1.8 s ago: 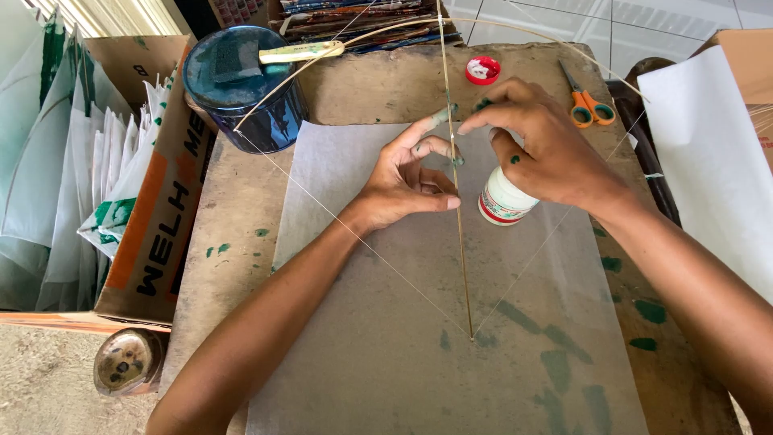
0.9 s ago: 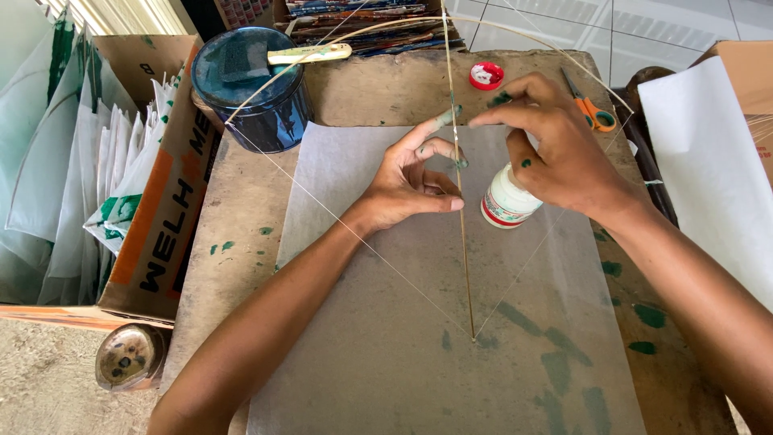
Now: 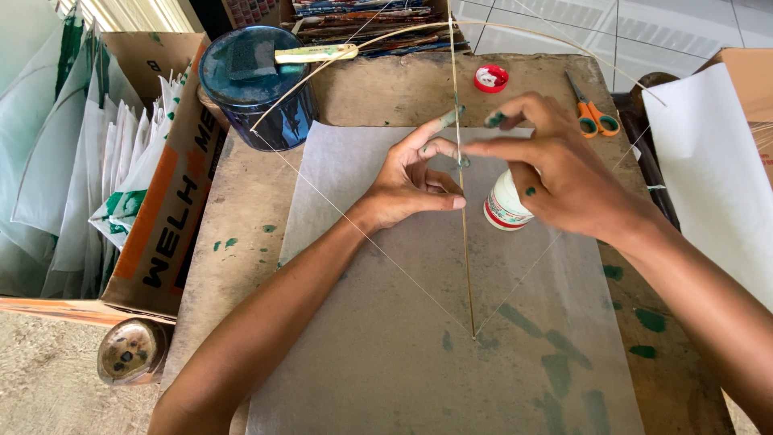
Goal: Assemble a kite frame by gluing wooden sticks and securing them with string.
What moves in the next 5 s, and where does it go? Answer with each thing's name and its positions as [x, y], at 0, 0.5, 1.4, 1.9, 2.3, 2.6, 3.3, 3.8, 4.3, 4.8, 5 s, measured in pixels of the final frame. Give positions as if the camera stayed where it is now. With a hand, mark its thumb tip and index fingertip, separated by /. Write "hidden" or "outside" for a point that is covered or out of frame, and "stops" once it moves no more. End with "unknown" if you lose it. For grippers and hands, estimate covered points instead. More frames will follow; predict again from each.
bamboo kite frame with string: [459, 132] [455, 130] [452, 129] [449, 127] [451, 128] [450, 126] stops
left hand: [462, 205]/[458, 115] [459, 203]/[452, 114] [458, 201]/[451, 111] [457, 202]/[448, 108] [457, 201]/[449, 111] [457, 210]/[446, 107] [457, 208]/[444, 104] stops
right hand: [534, 165]/[464, 152] [528, 178]/[462, 173] [518, 149]/[450, 126] [528, 180]/[458, 192] [519, 165]/[451, 142] [510, 156]/[449, 137] [511, 188]/[456, 185] [506, 152]/[456, 122] [500, 197]/[462, 175] [506, 202]/[456, 182] [512, 194]/[461, 171]

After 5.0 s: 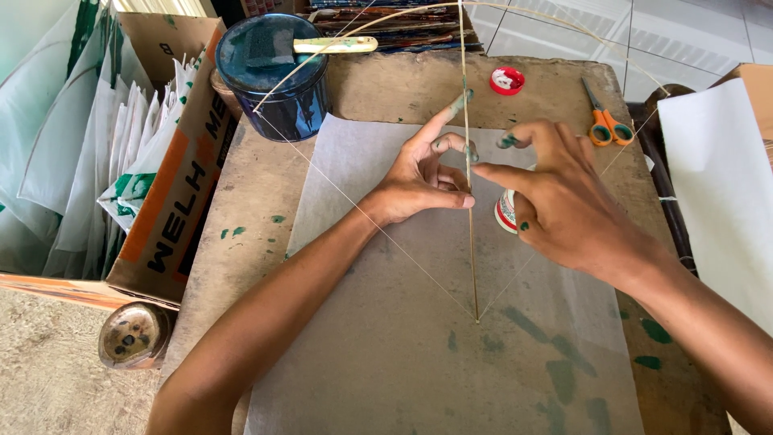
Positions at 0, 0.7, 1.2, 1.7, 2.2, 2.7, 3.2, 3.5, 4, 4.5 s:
right hand: [528, 196]/[478, 170] [525, 199]/[477, 174] [516, 182]/[462, 155] [509, 189]/[466, 178] [519, 212]/[463, 168] [505, 204]/[456, 161] [522, 195]/[463, 156] [510, 203]/[460, 180] [530, 205]/[466, 189] [523, 153]/[458, 110]

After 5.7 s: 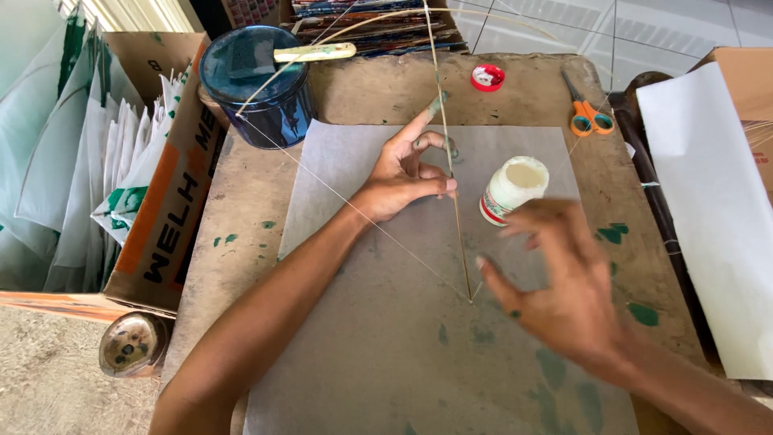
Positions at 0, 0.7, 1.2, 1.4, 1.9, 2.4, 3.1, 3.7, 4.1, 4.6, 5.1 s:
bamboo kite frame with string: [443, 116] [448, 102] [456, 87] [454, 85] [453, 90] stops
left hand: [456, 187]/[441, 98] [456, 193]/[441, 101] [456, 202]/[452, 118] [458, 203]/[455, 116] [457, 202]/[456, 113] [458, 207]/[459, 116] stops
right hand: [486, 256]/[504, 227] [469, 232]/[478, 203] [461, 206]/[470, 179] [459, 209]/[469, 180] [493, 209]/[511, 168] [495, 211]/[506, 178] [482, 211]/[508, 212] [484, 210]/[513, 214] [511, 212]/[497, 181] [482, 199]/[457, 167] [481, 176]/[458, 138]

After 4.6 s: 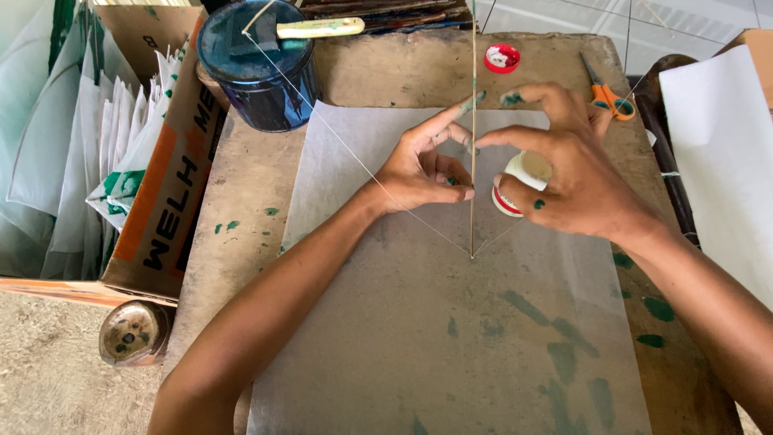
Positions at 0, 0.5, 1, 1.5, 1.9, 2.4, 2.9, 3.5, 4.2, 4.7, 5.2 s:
right hand: [502, 186]/[477, 152] [503, 162]/[479, 121] [506, 159]/[485, 122] [501, 161]/[479, 120] [501, 172]/[475, 143] [505, 166]/[484, 138] [501, 163]/[480, 124] [502, 166]/[478, 129] [498, 179]/[477, 142] [503, 159]/[481, 113] [505, 183]/[479, 148]

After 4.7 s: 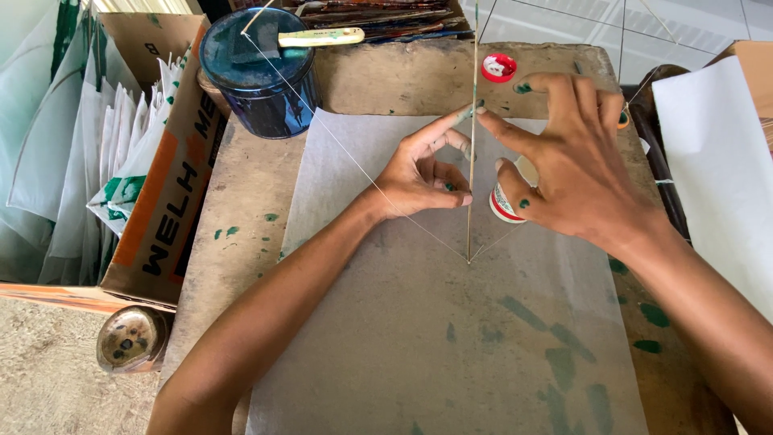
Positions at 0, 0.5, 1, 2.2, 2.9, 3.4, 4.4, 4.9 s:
right hand: [500, 165]/[479, 120] [502, 188]/[477, 154] [492, 187]/[465, 144] [496, 216]/[470, 196] [510, 223]/[486, 175] [505, 213]/[523, 191] [523, 211]/[534, 166] [474, 214]/[489, 178]

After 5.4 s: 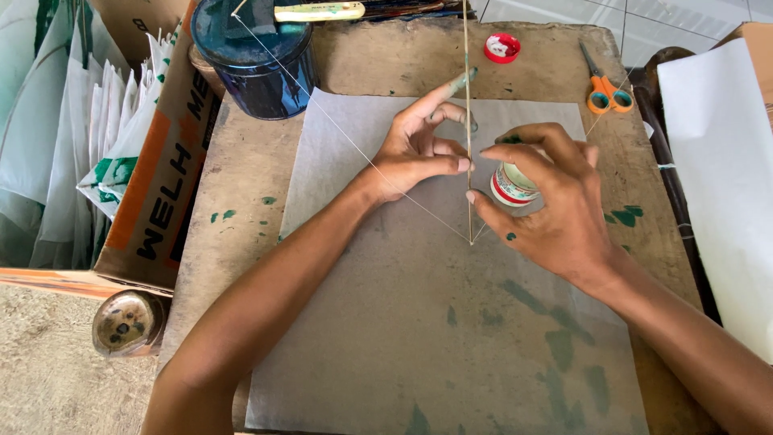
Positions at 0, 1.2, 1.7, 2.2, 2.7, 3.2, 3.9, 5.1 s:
left hand: [469, 166]/[467, 77] [468, 136]/[473, 85] [468, 138]/[473, 85] [465, 137]/[473, 84] [468, 138]/[472, 83] [468, 145]/[471, 81] [454, 141]/[473, 85] [454, 138]/[471, 84]
right hand: [475, 195]/[482, 157] [476, 206]/[470, 158] [474, 205]/[474, 168] [473, 205]/[468, 153] [469, 204]/[474, 183] [470, 202]/[475, 175] [473, 205]/[475, 151] [469, 207]/[476, 200]

